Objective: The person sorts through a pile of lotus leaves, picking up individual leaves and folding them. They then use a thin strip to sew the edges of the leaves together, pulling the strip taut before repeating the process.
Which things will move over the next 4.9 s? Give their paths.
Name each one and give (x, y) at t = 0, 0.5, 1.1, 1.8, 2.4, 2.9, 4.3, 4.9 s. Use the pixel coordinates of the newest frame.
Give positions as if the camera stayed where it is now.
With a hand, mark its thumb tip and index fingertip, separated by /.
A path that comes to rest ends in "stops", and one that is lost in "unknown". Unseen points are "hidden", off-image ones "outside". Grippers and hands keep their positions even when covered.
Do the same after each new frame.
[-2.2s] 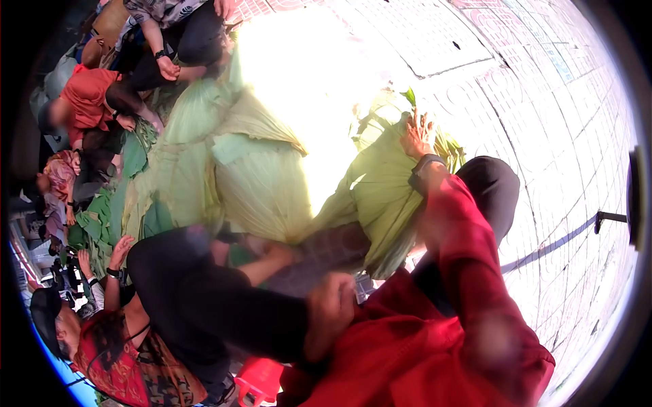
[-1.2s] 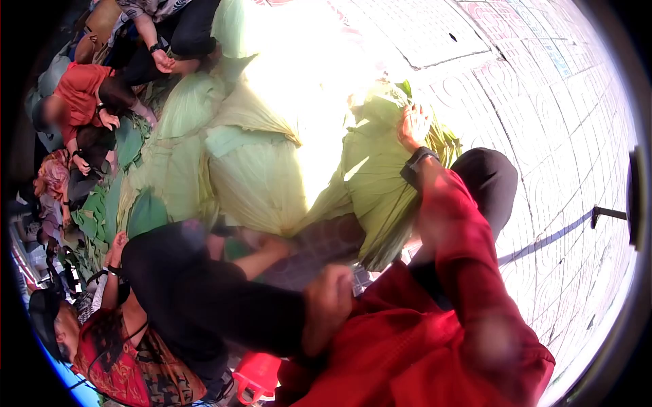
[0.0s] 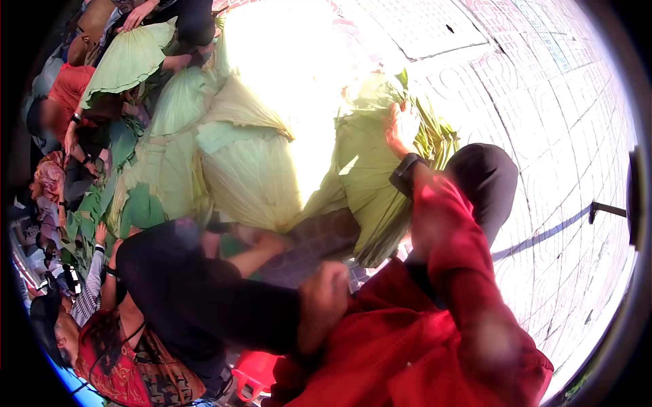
bundle of strung lotus leaves: (381, 165) (380, 166) (379, 170) (375, 167) (379, 158) (382, 160) (431, 161) (431, 161)
left hand: (344, 272)/(341, 272) (345, 272)/(342, 272) (345, 271)/(343, 271) (343, 269)/(341, 271) (346, 271)/(343, 272) (342, 267)/(339, 268) (319, 211)/(326, 187) (315, 217)/(319, 210)
right hand: (387, 119)/(395, 106) (374, 126)/(373, 116) (373, 136)/(368, 129) (371, 112)/(367, 108) (384, 93)/(390, 87) (401, 95)/(403, 90) (336, 218)/(323, 210) (335, 177)/(330, 177)

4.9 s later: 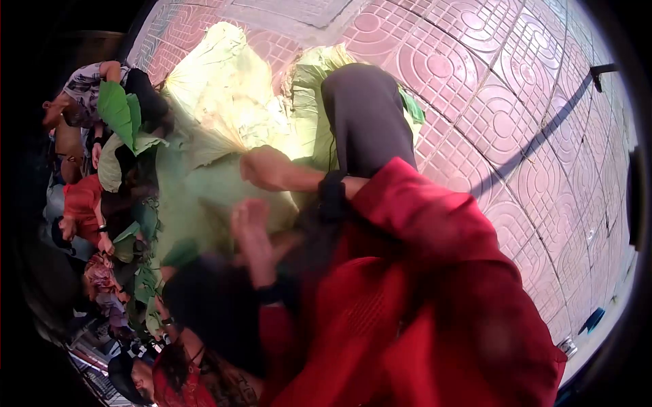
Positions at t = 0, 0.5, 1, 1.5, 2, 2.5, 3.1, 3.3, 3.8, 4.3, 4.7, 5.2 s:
bundle of strung lotus leaves: (314, 107) (325, 122) (329, 146) (317, 107) (317, 107) (317, 107) (317, 107) (317, 107) (317, 98) (310, 83) (312, 90) (315, 116)
thin sewing strip with needle: hidden hidden hidden hidden hidden (271, 158) (253, 171) (250, 178) (253, 200) (260, 191) (259, 192) (278, 181)
left hand: (241, 206)/(248, 200) (270, 214)/(278, 212) (280, 218)/(292, 213) (261, 179)/(273, 169) (248, 173)/(255, 172) (219, 186)/(225, 191) (187, 213)/(192, 219) (177, 228)/(183, 233) (199, 241)/(204, 249) (196, 252)/(197, 258) (187, 269)/(189, 274) (213, 243)/(220, 245)
right hand: (249, 172)/(249, 173) (321, 139)/(322, 136) (306, 149)/(307, 149) (290, 174)/(293, 170) (291, 162)/(288, 153) (315, 147)/(303, 135) (314, 141)/(306, 132) (315, 144)/(305, 134) (299, 158)/(298, 151) (296, 161)/(294, 156) (298, 152)/(298, 148) (324, 124)/(321, 119)

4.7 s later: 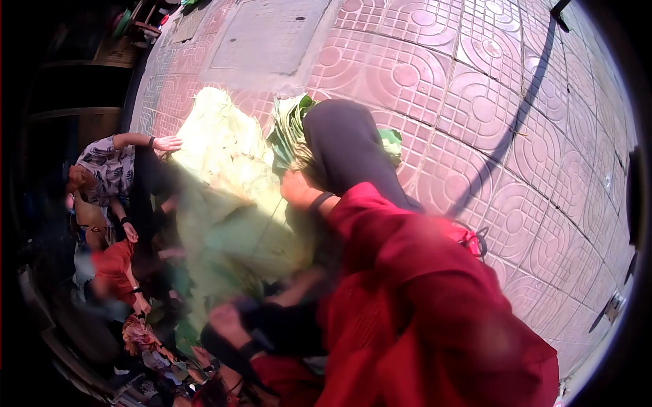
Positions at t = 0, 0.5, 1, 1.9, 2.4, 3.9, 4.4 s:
bundle of strung lotus leaves: (290, 137) (295, 161) (302, 172) stops
thin sewing strip with needle: (263, 234) (272, 222) (240, 266) (250, 217) (248, 217) (244, 217) (235, 226)
large pale green lotus leaf: (255, 244) (255, 244) (255, 244) (249, 247) (261, 240) (228, 272) (242, 241)
left hand: (213, 307)/(215, 311) (229, 281)/(234, 281) (254, 272)/(260, 265) (285, 273)/(290, 264) (286, 268)/(296, 265) (242, 270)/(245, 267) (228, 260)/(225, 255)
right hand: (290, 194)/(290, 190) (302, 165)/(299, 161) (269, 241)/(266, 237) (256, 220)/(257, 223) (253, 220)/(257, 224) (249, 224)/(246, 219) (236, 230)/(239, 225)

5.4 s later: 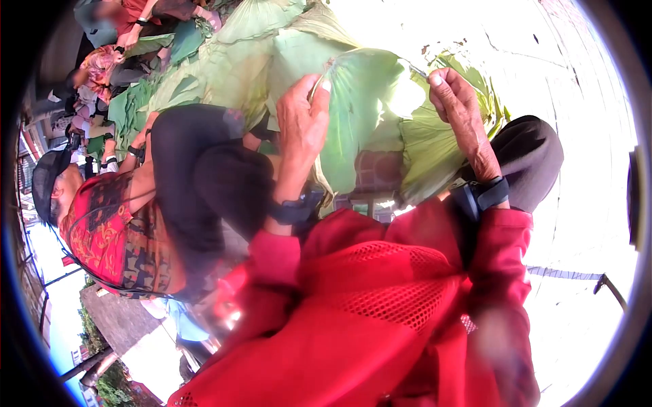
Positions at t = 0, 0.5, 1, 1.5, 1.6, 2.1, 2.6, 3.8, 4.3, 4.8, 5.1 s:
thin sewing strip with needle: (418, 70) (385, 85) (385, 85) (381, 85) (382, 86) (381, 93) (386, 98) hidden hidden hidden hidden
large pale green lotus leaf: (357, 107) (375, 119) (375, 117) (377, 118) (377, 119) (379, 125) (387, 122) (383, 93) (388, 87) (359, 77) (365, 76)
left hand: (324, 84)/(322, 84) (356, 90)/(353, 88) (360, 89)/(357, 87) (363, 88)/(358, 85) (364, 90)/(360, 87) (368, 95)/(363, 91) (378, 105)/(376, 98) (380, 95)/(374, 93) (369, 97)/(367, 92) (389, 116)/(384, 109) (380, 104)/(379, 102)
right hand: (434, 79)/(431, 88) (393, 88)/(393, 95) (396, 86)/(397, 94) (391, 88)/(393, 93) (392, 88)/(393, 92) (389, 96)/(389, 92) (393, 99)/(395, 99) (399, 101)/(398, 89) (404, 108)/(402, 100) (408, 105)/(402, 94) (433, 93)/(425, 95)

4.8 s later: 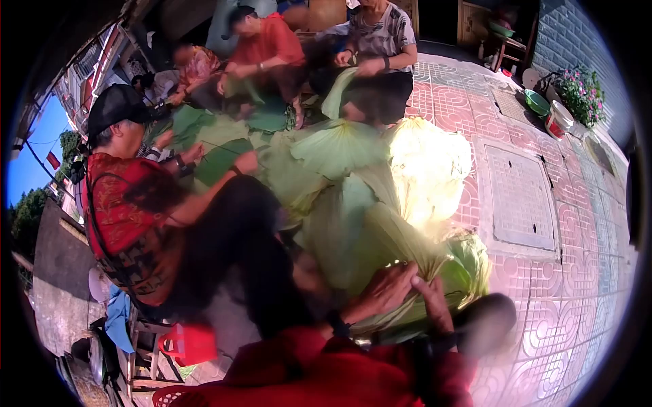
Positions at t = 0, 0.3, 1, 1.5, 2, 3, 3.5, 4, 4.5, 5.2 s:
thin sewing strip with needle: hidden hidden (404, 286) (396, 286) (383, 288) (394, 292) (399, 293) (381, 302) (384, 292) (397, 281)
large pale green lotus leaf: (402, 249) (405, 248) (422, 293) (422, 277) (421, 279) (433, 280) (432, 287) (424, 297) (432, 289) (432, 289)
large blue-green lotus leaf: (336, 224) (336, 224) (336, 224) (336, 224) (336, 224) (336, 224) (336, 224) (336, 224) (336, 224) (352, 235)
left hand: (411, 279)/(410, 274) (408, 270)/(407, 269) (363, 263)/(366, 262) (354, 259)/(356, 259) (346, 259)/(349, 259) unknown
right hand: (421, 275)/(419, 267) (438, 272)/(432, 271) (450, 288)/(455, 280) (451, 282)/(451, 292) (424, 310)/(425, 306) (440, 301)/(439, 300) (456, 294)/(458, 294) (452, 286)/(460, 281) (384, 292)/(379, 297) (398, 286)/(394, 288)

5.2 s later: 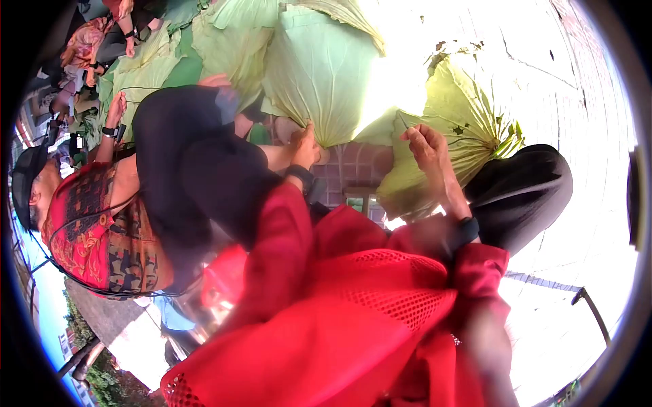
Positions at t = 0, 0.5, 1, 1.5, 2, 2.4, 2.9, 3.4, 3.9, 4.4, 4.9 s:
thin sewing strip with needle: (405, 126) (405, 132) (411, 124) (419, 120) (470, 112) (403, 141) (389, 140) (390, 143) (394, 148) hidden hidden
large blue-green lotus leaf: (324, 76) (318, 73) (324, 77) (346, 115) (390, 153) (382, 161) (399, 173) (400, 176) (405, 172) (413, 168) (411, 175)
left hand: (313, 127)/(310, 125) (328, 140)/(329, 132) (336, 116)/(337, 116) (386, 169)/(377, 167) (362, 129)/(360, 119) (357, 137)/(360, 120) (377, 152)/(370, 142) (377, 155)/(369, 149) (380, 158)/(378, 146) (386, 164)/(390, 144) (399, 176)/(399, 153)
right hand: (410, 134)/(404, 137) (415, 129)/(409, 140) (413, 129)/(408, 138) (427, 128)/(414, 131) (475, 125)/(455, 119) (415, 146)/(404, 147) (403, 152)/(398, 150) (401, 153)/(399, 153) (401, 157)/(402, 158) (406, 167)/(409, 164) (408, 164)/(409, 163)

